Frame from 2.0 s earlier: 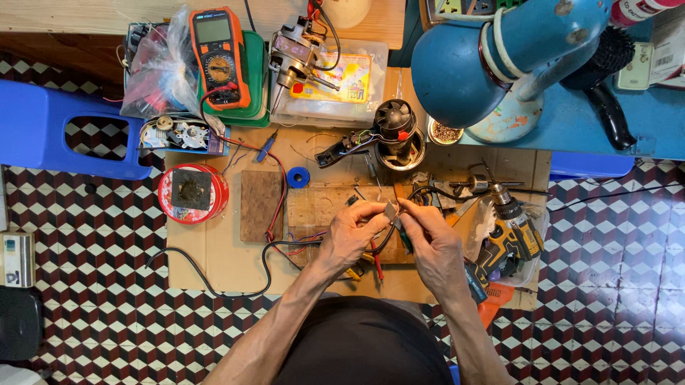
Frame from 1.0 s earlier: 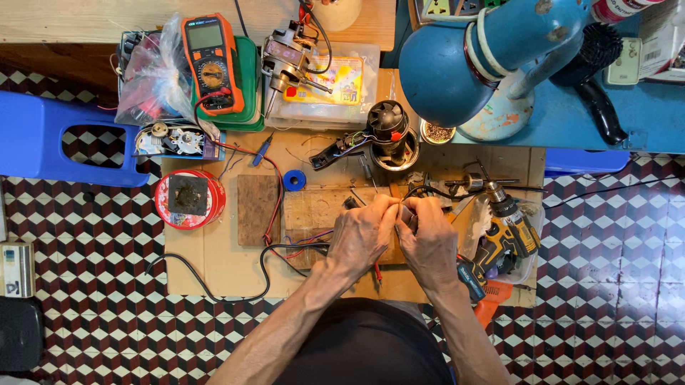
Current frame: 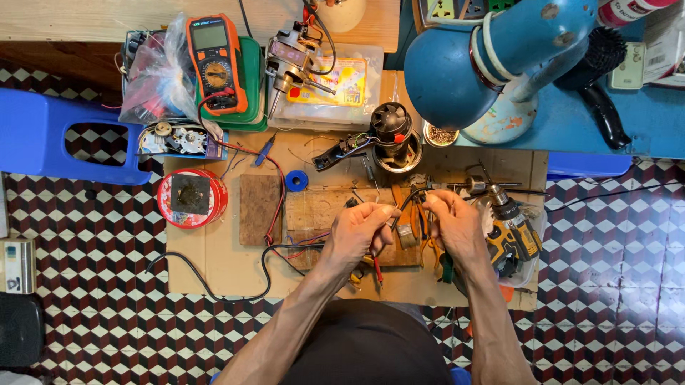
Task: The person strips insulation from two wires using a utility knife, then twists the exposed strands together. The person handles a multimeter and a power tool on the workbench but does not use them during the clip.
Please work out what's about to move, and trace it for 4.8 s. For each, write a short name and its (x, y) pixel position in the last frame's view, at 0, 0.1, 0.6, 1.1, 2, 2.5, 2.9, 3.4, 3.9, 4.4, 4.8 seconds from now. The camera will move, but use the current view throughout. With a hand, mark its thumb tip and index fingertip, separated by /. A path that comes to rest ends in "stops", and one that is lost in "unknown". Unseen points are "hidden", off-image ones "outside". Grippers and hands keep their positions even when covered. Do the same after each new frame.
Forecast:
green-handled utility knife: (447, 257) (442, 259) (435, 244) (437, 223) (435, 218) (439, 213) (434, 217) (434, 216) (436, 216) (438, 223) (436, 225)
black power cord with exposed wires: (395, 221) (393, 222) (393, 224) (399, 218) (404, 207) (404, 206) (402, 209) (402, 208) (395, 220) stops
left hand: (389, 208)/(399, 219) (386, 205)/(397, 214) (391, 198)/(403, 210) (399, 179)/(409, 188) (402, 163)/(409, 163) (406, 162)/(416, 165) (404, 165)/(414, 170) (404, 164)/(413, 168) (413, 189)/(414, 193) (406, 189)/(405, 193) (397, 184)/(403, 192)
right hand: (434, 200)/(426, 204) (426, 209)/(420, 211) (424, 202)/(414, 193) (423, 178)/(418, 185) (424, 172)/(416, 182) (423, 172)/(419, 181) (422, 174)/(417, 182) (421, 173)/(418, 184) (425, 173)/(418, 173) (420, 186)/(416, 190) (425, 186)/(422, 189)

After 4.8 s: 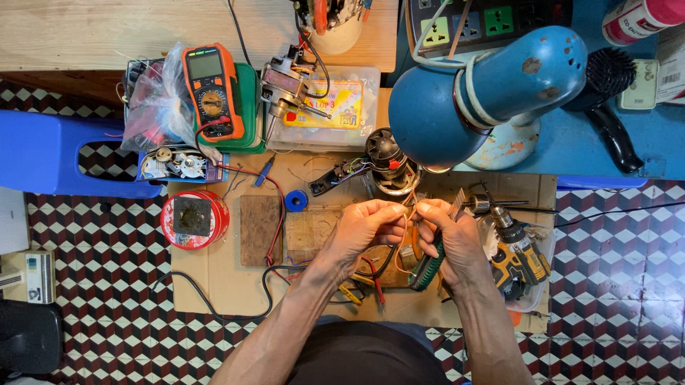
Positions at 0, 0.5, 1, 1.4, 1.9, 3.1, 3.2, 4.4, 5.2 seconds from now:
green-handled utility knife: (437, 248) (435, 248) (435, 250) (435, 251) (442, 250) (438, 254) (437, 255) (424, 299) (422, 272)
left hand: (396, 205)/(403, 213) (393, 203)/(400, 213) (382, 192)/(401, 199) (383, 195)/(405, 202) (402, 205)/(405, 207) (405, 228)/(409, 224) (410, 232)/(408, 224) (384, 213)/(396, 207) (389, 243)/(394, 242)
right hand: (426, 208)/(422, 210) (425, 209)/(421, 212) (423, 209)/(418, 216) (426, 209)/(422, 212) (416, 213)/(413, 216) (424, 208)/(418, 212) (422, 208)/(416, 213) (417, 246)/(405, 251) (414, 222)/(405, 228)

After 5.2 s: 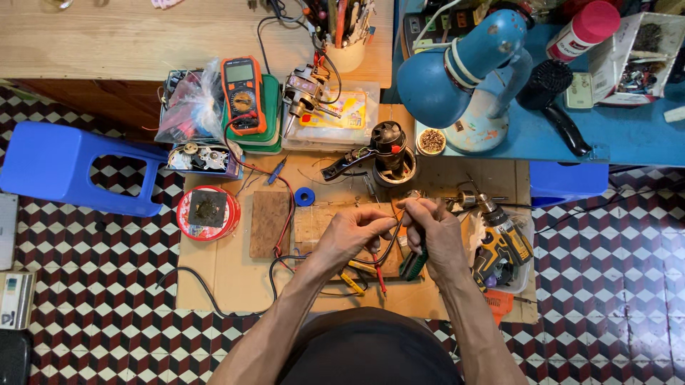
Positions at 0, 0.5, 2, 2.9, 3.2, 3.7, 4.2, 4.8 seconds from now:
green-handled utility knife: (420, 248) (419, 246) (437, 293) (417, 247) (413, 249) (407, 248) (400, 248) (401, 246)
left hand: (391, 221)/(394, 224) (398, 227)/(403, 231) (397, 198)/(406, 200) (398, 206)/(403, 209) (392, 208)/(399, 209) (387, 212)/(394, 213) (381, 210)/(386, 208) (379, 209)/(383, 214)
right hand: (412, 204)/(403, 211) (419, 202)/(409, 199) (423, 239)/(416, 248) (406, 221)/(398, 199) (402, 220)/(397, 199) (398, 219)/(388, 204) (392, 218)/(379, 207) (393, 217)/(378, 207)

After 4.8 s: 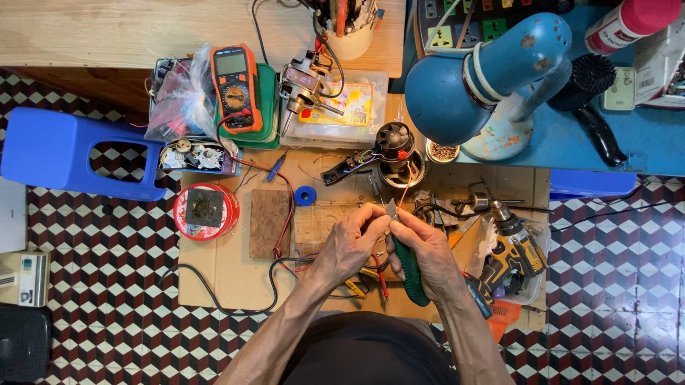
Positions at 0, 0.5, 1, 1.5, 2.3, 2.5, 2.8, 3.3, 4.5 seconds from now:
green-handled utility knife: (407, 257) (406, 258) (412, 267) (406, 268) (406, 271) (406, 270) stops
right hand: (399, 226)/(383, 211) (397, 226)/(382, 213) (402, 234)/(397, 204) (394, 237)/(386, 212) (393, 240)/(386, 211) (394, 239)/(385, 214) (396, 238)/(384, 216) stops

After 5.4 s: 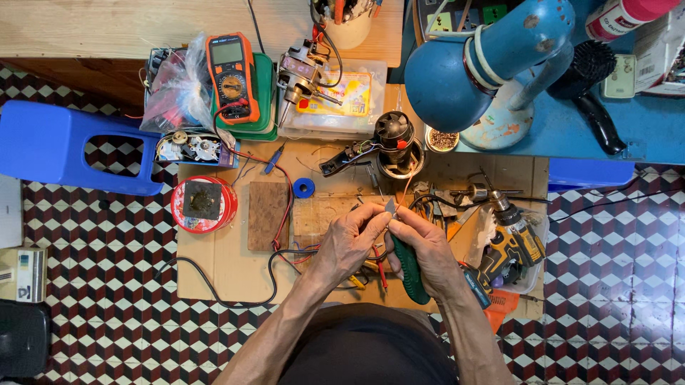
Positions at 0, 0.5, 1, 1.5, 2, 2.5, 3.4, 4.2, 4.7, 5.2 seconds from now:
right hand: (396, 224)/(380, 210) (395, 224)/(382, 209) (389, 224)/(384, 208) (393, 222)/(380, 215) (396, 222)/(384, 222) (398, 223)/(383, 213) (397, 222)/(383, 210) (396, 223)/(390, 200) (398, 225)/(390, 205) (398, 224)/(387, 207)

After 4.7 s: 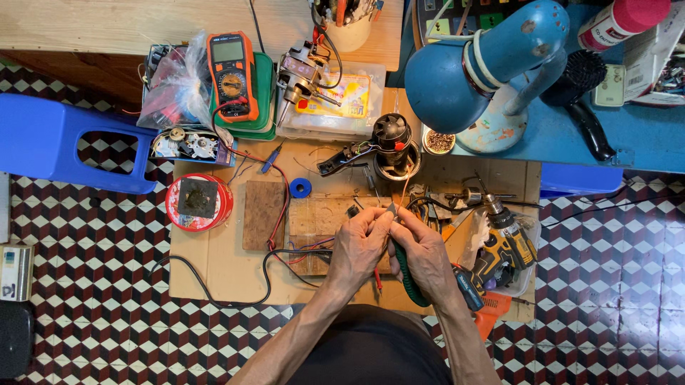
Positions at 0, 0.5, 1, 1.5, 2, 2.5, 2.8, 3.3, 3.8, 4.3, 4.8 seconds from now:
green-handled utility knife: (402, 260) (402, 259) (402, 261) (399, 261) (398, 261) (433, 248) (427, 251) (422, 266) (431, 262) (435, 251) (435, 246)
black power cord with exposed wires: (384, 250) (384, 249) (383, 250) (382, 250) (381, 251) (388, 238) (387, 241) (389, 243) (390, 241) (393, 234) (393, 232)
left hand: (388, 215)/(395, 218) (388, 214)/(395, 218) (388, 216)/(394, 221) (382, 219)/(389, 219) (380, 220)/(386, 222) (385, 223)/(391, 217) (384, 222)/(394, 232) (392, 222)/(395, 227) (397, 220)/(404, 221) (403, 209)/(409, 197) (406, 204)/(413, 201)
right hand: (395, 226)/(387, 206) (395, 225)/(384, 208) (396, 226)/(389, 206) (391, 228)/(380, 212) (389, 229)/(378, 213) (433, 211)/(425, 193) (420, 215)/(414, 217) (414, 233)/(402, 210) (424, 221)/(400, 206) (434, 211)/(410, 195) (440, 206)/(415, 190)

